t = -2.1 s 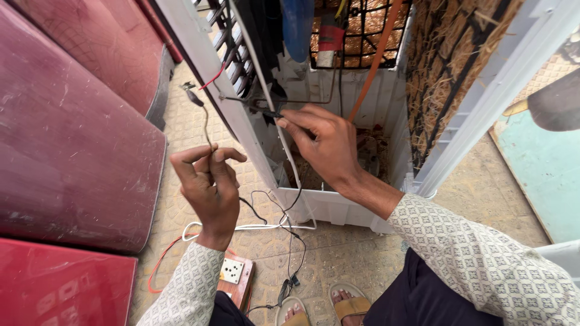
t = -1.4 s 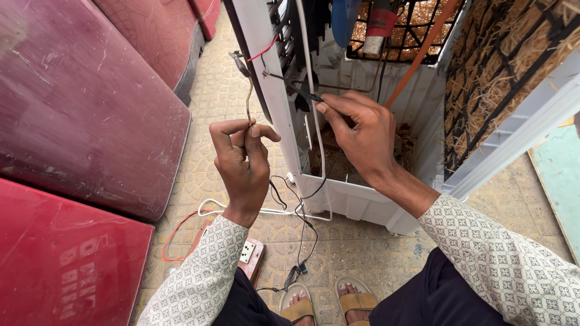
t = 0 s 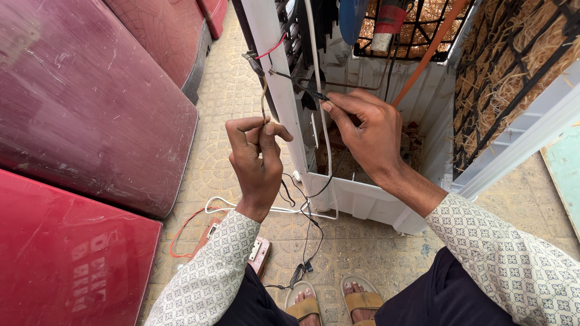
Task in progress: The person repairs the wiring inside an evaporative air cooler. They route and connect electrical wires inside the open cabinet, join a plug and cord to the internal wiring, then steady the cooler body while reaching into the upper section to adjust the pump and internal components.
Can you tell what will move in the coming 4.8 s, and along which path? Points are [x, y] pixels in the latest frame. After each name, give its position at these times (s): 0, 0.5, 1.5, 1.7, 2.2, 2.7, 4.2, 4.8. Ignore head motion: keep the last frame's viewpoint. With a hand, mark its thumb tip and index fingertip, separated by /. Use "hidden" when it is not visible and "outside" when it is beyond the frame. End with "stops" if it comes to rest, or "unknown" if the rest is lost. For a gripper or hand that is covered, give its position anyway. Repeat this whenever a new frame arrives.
beige test lead with clip: [263, 109] [262, 104] [242, 95] [241, 94] [239, 95] [230, 120] [240, 110] [248, 106]
left hand: [271, 124]/[262, 126] [269, 120]/[261, 122] [250, 113]/[251, 113] [250, 113]/[251, 113] [247, 113]/[248, 113] [235, 136]/[233, 136] [247, 129]/[241, 129] [253, 125]/[249, 126]

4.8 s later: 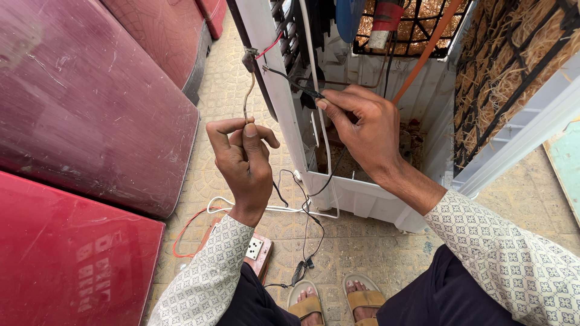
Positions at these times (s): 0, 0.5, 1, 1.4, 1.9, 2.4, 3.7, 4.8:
beige test lead with clip: [246, 106] [237, 109] [248, 108] [221, 106] [250, 109] stops
black test lead with clip: [315, 94] [314, 94] [314, 94] [325, 95] [318, 89] [319, 88] [326, 84] [328, 79]
left hand: [251, 125]/[247, 126] [243, 127]/[241, 128] [253, 126]/[250, 127] [231, 122]/[231, 123] [255, 124]/[255, 126] [256, 127]/[255, 130] stops
right hand: [322, 105]/[322, 94] [322, 104]/[321, 94] [322, 105]/[321, 95] [333, 104]/[330, 92] [324, 101]/[322, 87] [325, 100]/[323, 88] [331, 97]/[329, 83] [333, 92]/[333, 78]

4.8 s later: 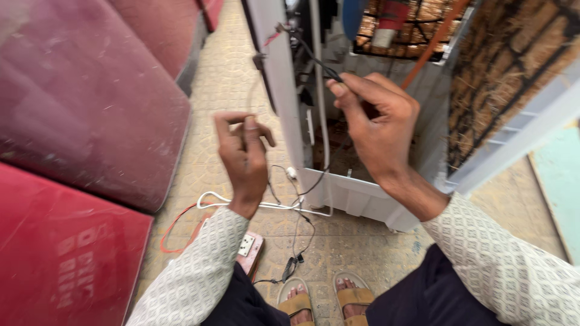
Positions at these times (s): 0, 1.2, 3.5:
beige test lead with clip: [250, 102] [198, 115] hidden
black test lead with clip: [332, 74] [248, 143] hidden
left hand: [251, 119]/[250, 122] [218, 131]/[216, 133] [113, 232]/[123, 235]
right hand: [336, 88]/[337, 74] [251, 169]/[248, 148] [196, 311]/[193, 294]

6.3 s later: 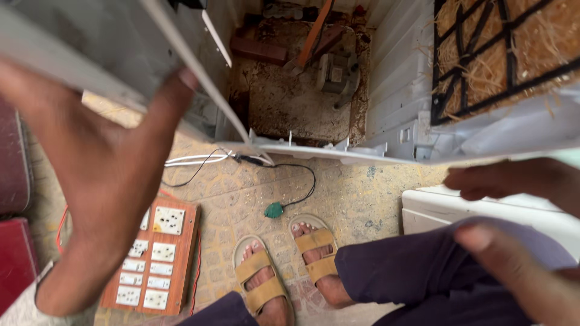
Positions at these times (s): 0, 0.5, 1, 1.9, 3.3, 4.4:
white power cord: [207, 83] [228, 195] [206, 160] hidden hidden hidden
left hand: [180, 103]/[113, 52] [193, 142]/[129, 59] [55, 128]/outside outside [21, 163]/outside [29, 173]/outside

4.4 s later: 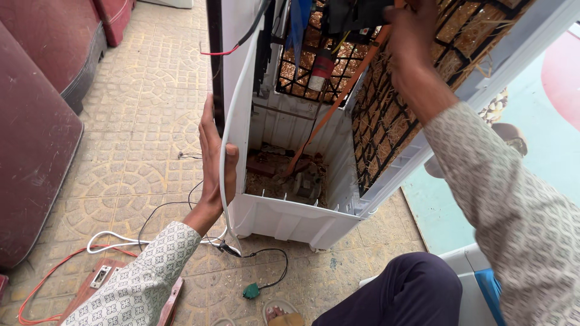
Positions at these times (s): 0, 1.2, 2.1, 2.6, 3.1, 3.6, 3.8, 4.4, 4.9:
left hand: [231, 147]/[206, 96] [220, 151]/[202, 100] [230, 155]/[185, 109] [225, 155]/[178, 109] [225, 155]/[186, 112] [231, 157]/[190, 109] [230, 158]/[190, 111] [237, 157]/[195, 107] [235, 162]/[193, 109]
right hand: [388, 14]/outside [368, 41]/[367, 35] [360, 44]/[351, 44] [364, 48]/[358, 41] [347, 33]/[371, 20] [352, 22]/[356, 16] [354, 26]/[360, 19] [348, 41]/[373, 29] [356, 41]/[374, 28]

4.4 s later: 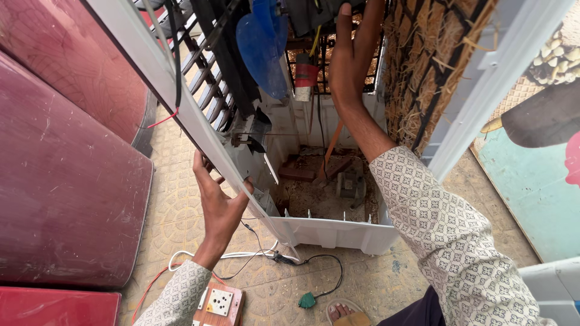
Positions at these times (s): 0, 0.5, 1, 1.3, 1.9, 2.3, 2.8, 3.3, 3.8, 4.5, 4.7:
right hand: [344, 24]/outside [354, 22]/outside [369, 32]/[358, 28] [345, 50]/[334, 50] [300, 71]/[294, 76] [321, 66]/[306, 83] [321, 83]/[310, 87] [322, 82]/[313, 83] [323, 78]/[314, 78] [325, 85]/[314, 81] [327, 85]/[317, 79]

